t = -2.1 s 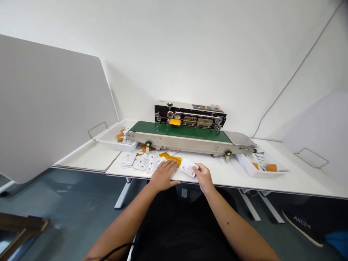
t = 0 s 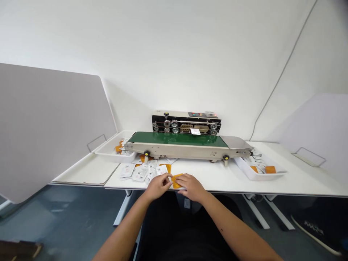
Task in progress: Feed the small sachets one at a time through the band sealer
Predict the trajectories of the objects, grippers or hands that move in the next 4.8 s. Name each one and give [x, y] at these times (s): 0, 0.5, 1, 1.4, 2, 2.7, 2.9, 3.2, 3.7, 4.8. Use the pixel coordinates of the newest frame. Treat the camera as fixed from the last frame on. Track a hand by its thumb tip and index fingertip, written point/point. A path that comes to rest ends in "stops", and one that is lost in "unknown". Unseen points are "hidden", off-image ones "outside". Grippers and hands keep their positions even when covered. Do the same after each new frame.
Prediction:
orange sachet: [177, 181] [183, 188] [185, 190] [197, 154] [214, 133] [197, 130] stops
orange sachet: [166, 168] [166, 168] [166, 168] [166, 168] [166, 168] [166, 168] [172, 170] [173, 168] [189, 175] [172, 182]
left hand: [171, 184]/[173, 178] [174, 188]/[178, 181] [173, 186]/[174, 184] [171, 182]/[172, 181] [171, 184]/[171, 183] [169, 178]/[168, 181] [170, 176]/[169, 178] [171, 176]/[169, 178] [172, 173]/[170, 174] [170, 174]/[168, 174]
right hand: [179, 193]/[173, 182] [180, 183]/[178, 181] [181, 182]/[179, 182] [201, 151]/[199, 149] [218, 132]/[220, 132] [168, 186]/[165, 172] [174, 189]/[171, 174] [170, 188]/[167, 171] [185, 191]/[182, 178] [178, 181]/[176, 174]

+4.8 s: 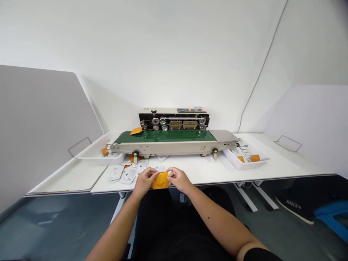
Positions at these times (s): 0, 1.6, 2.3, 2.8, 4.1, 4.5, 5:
orange sachet: [160, 181] [196, 128] [199, 127] [186, 128] stops
white sachet: hidden [158, 173] [158, 173] [155, 178] [162, 180] [179, 147] [198, 127]
right hand: [167, 179]/[165, 173] [200, 130]/[201, 128] [203, 127]/[205, 126] [158, 196]/[152, 180] [166, 174]/[165, 173] [188, 146]/[188, 147] [201, 130]/[204, 128]

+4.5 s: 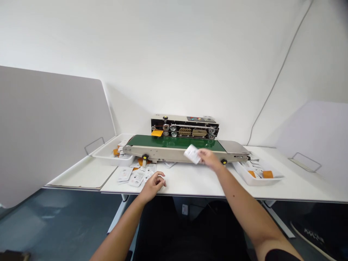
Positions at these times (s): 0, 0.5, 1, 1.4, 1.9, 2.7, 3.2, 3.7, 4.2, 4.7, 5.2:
white sachet: [192, 154] [210, 136] [192, 137] [192, 137] [192, 137] [192, 137] [192, 137] [192, 137] hidden hidden hidden
white sachet: hidden hidden hidden [167, 180] [170, 175] [175, 178] [173, 186] [220, 136] [204, 136] [192, 136] [192, 136]
white sachet: hidden hidden hidden hidden hidden hidden hidden [162, 180] [162, 180] [168, 190] [164, 181]
left hand: [165, 181]/[164, 177] [165, 181]/[165, 178] [164, 179]/[164, 174] [169, 185]/[171, 176] [168, 181]/[168, 171] [168, 182]/[169, 175] [167, 181]/[164, 179] [166, 181]/[165, 177] [163, 180]/[163, 177] [171, 199]/[177, 185] [165, 181]/[168, 176]
right hand: [198, 154]/[197, 155] [211, 138]/[214, 137] [200, 144]/[200, 139] [170, 181]/[164, 171] [168, 180]/[166, 169] [172, 179]/[171, 170] [174, 183]/[174, 179] [219, 139]/[221, 138] [207, 137]/[209, 136] [174, 189]/[171, 173] [168, 184]/[166, 182]

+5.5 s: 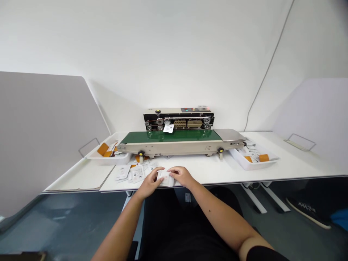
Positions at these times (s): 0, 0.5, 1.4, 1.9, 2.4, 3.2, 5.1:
white sachet: [165, 178] [162, 171] [208, 127] [218, 126] [200, 128] stops
white sachet: hidden hidden [149, 168] [149, 168] [149, 168] [175, 176] [198, 127]
left hand: [164, 177]/[164, 170] [160, 172]/[156, 170] [163, 176]/[162, 177] [163, 177]/[161, 178] [162, 177]/[162, 176] [173, 191]/[177, 177] [164, 182]/[165, 179]
right hand: [170, 174]/[167, 172] [172, 171]/[170, 169] [209, 126]/[209, 127] [218, 127]/[217, 125] [206, 124]/[206, 123] [174, 179]/[171, 168] [205, 125]/[207, 124]

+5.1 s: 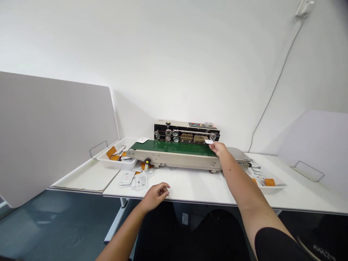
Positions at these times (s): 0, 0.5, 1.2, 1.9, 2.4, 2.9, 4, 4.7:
white sachet: [209, 141] [147, 140] [147, 140] [147, 140] [147, 140] [147, 140] hidden hidden
white sachet: [141, 183] [145, 180] [183, 190] [186, 181] [197, 169] [216, 142] [192, 140] [192, 140]
left hand: [168, 192]/[169, 189] [163, 186]/[159, 176] [179, 207]/[189, 188] [184, 181]/[183, 174] [184, 181]/[181, 175] [184, 183]/[182, 175] [180, 167]/[175, 166] [187, 192]/[191, 180]
right hand: [212, 140]/[213, 140] [190, 179]/[187, 176] [190, 179]/[188, 177] [191, 181]/[190, 176] [200, 166]/[199, 164] [218, 140]/[218, 141] [197, 185]/[193, 184] [190, 198]/[187, 176]

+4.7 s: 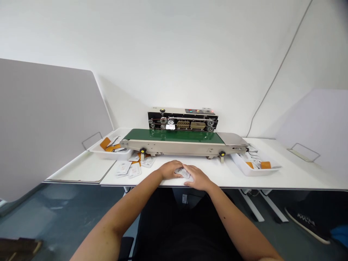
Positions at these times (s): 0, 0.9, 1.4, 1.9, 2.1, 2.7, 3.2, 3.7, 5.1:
white sachet: [184, 173] [226, 128] [210, 128] [190, 129] [190, 129] [190, 129] [190, 129] [190, 129] hidden
orange sachet: hidden [181, 169] [180, 169] [180, 166] [180, 165] [182, 168] [180, 162] [180, 168] hidden
left hand: [183, 179]/[186, 167] [181, 175]/[184, 159] [181, 177]/[184, 165] [178, 171]/[181, 167] [178, 165]/[179, 166] [179, 166]/[178, 162] [176, 162]/[174, 161] [177, 166]/[178, 162] [177, 167]/[175, 165]
right hand: [186, 184]/[183, 164] [226, 131]/[226, 129] unknown

